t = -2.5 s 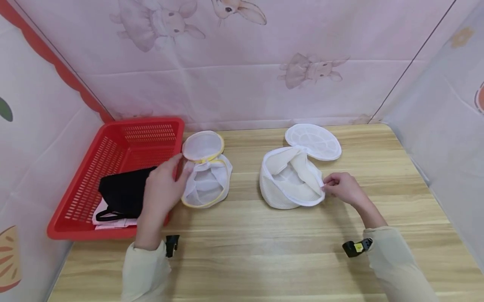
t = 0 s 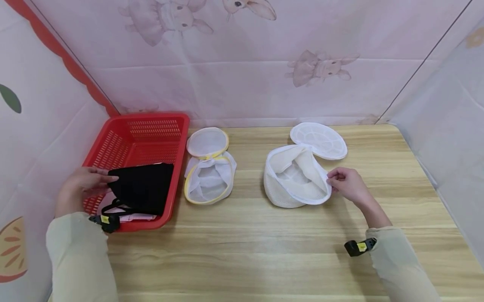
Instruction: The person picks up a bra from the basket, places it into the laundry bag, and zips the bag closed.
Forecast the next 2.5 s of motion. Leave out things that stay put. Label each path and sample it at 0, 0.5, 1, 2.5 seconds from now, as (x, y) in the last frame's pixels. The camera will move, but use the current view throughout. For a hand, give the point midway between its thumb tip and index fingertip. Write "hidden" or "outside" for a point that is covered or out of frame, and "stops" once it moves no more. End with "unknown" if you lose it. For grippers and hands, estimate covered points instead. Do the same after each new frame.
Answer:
black bra: (141, 189) (141, 188) (141, 180) (154, 120)
left hand: (112, 175) (112, 175) (109, 167) (116, 100)
right hand: (324, 179) (327, 174) (326, 174) (327, 169)

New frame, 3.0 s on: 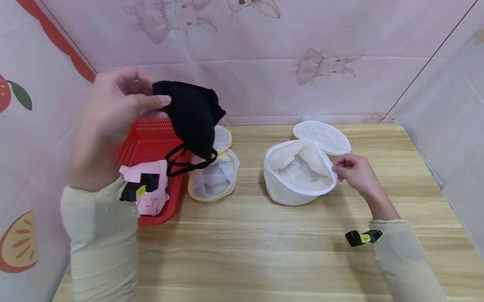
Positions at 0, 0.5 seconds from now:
black bra: (192, 115) (242, 127)
left hand: (162, 95) (217, 109)

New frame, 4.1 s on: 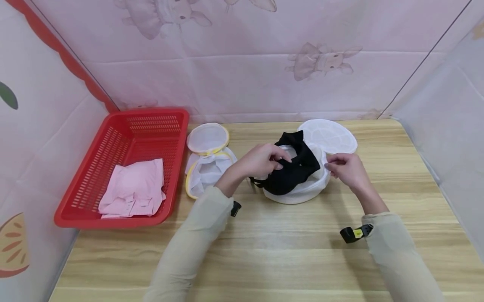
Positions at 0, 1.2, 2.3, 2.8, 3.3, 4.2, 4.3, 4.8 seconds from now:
left hand: (282, 165) (285, 140) (304, 161) (306, 167) (307, 165) (246, 163) (244, 164) (252, 161)
right hand: (322, 164) (312, 164) (311, 159) (310, 164) (311, 165) (322, 168) stops

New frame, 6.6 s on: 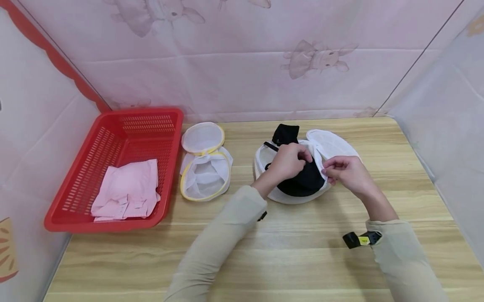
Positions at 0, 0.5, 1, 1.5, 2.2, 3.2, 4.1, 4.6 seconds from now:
black bra: (301, 176) (302, 182) (301, 183) (296, 177) (300, 178) (299, 169) (299, 169) (294, 165)
left hand: (303, 161) (305, 173) (318, 176) (326, 170) (293, 158) (253, 164) (259, 150) (260, 150)
right hand: (319, 170) (321, 170) (324, 170) (325, 169) (326, 170) (333, 168) (326, 161) (305, 173)

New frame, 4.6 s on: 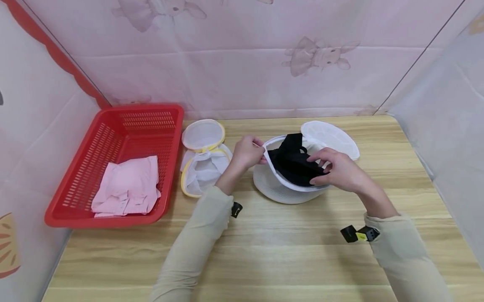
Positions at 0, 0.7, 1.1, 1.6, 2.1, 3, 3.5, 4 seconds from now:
left hand: (260, 148) (270, 148) (267, 148) (263, 150) (263, 149) (253, 151) stops
right hand: (306, 171) (298, 168) (297, 178) (311, 167) (340, 162) (338, 164) (347, 159) (345, 161)

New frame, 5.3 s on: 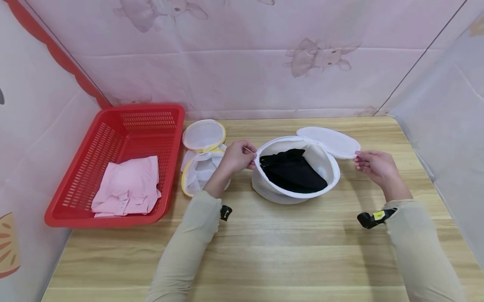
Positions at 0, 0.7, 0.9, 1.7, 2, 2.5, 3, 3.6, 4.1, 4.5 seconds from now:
left hand: (253, 154) (254, 154) (254, 154) (253, 154) (253, 154) (254, 153) (254, 154) (255, 148) (258, 155) (257, 163)
right hand: (351, 153) (363, 132) (363, 128) (356, 137) (352, 147) (339, 163) (334, 174) (332, 165) (327, 176) (326, 161)

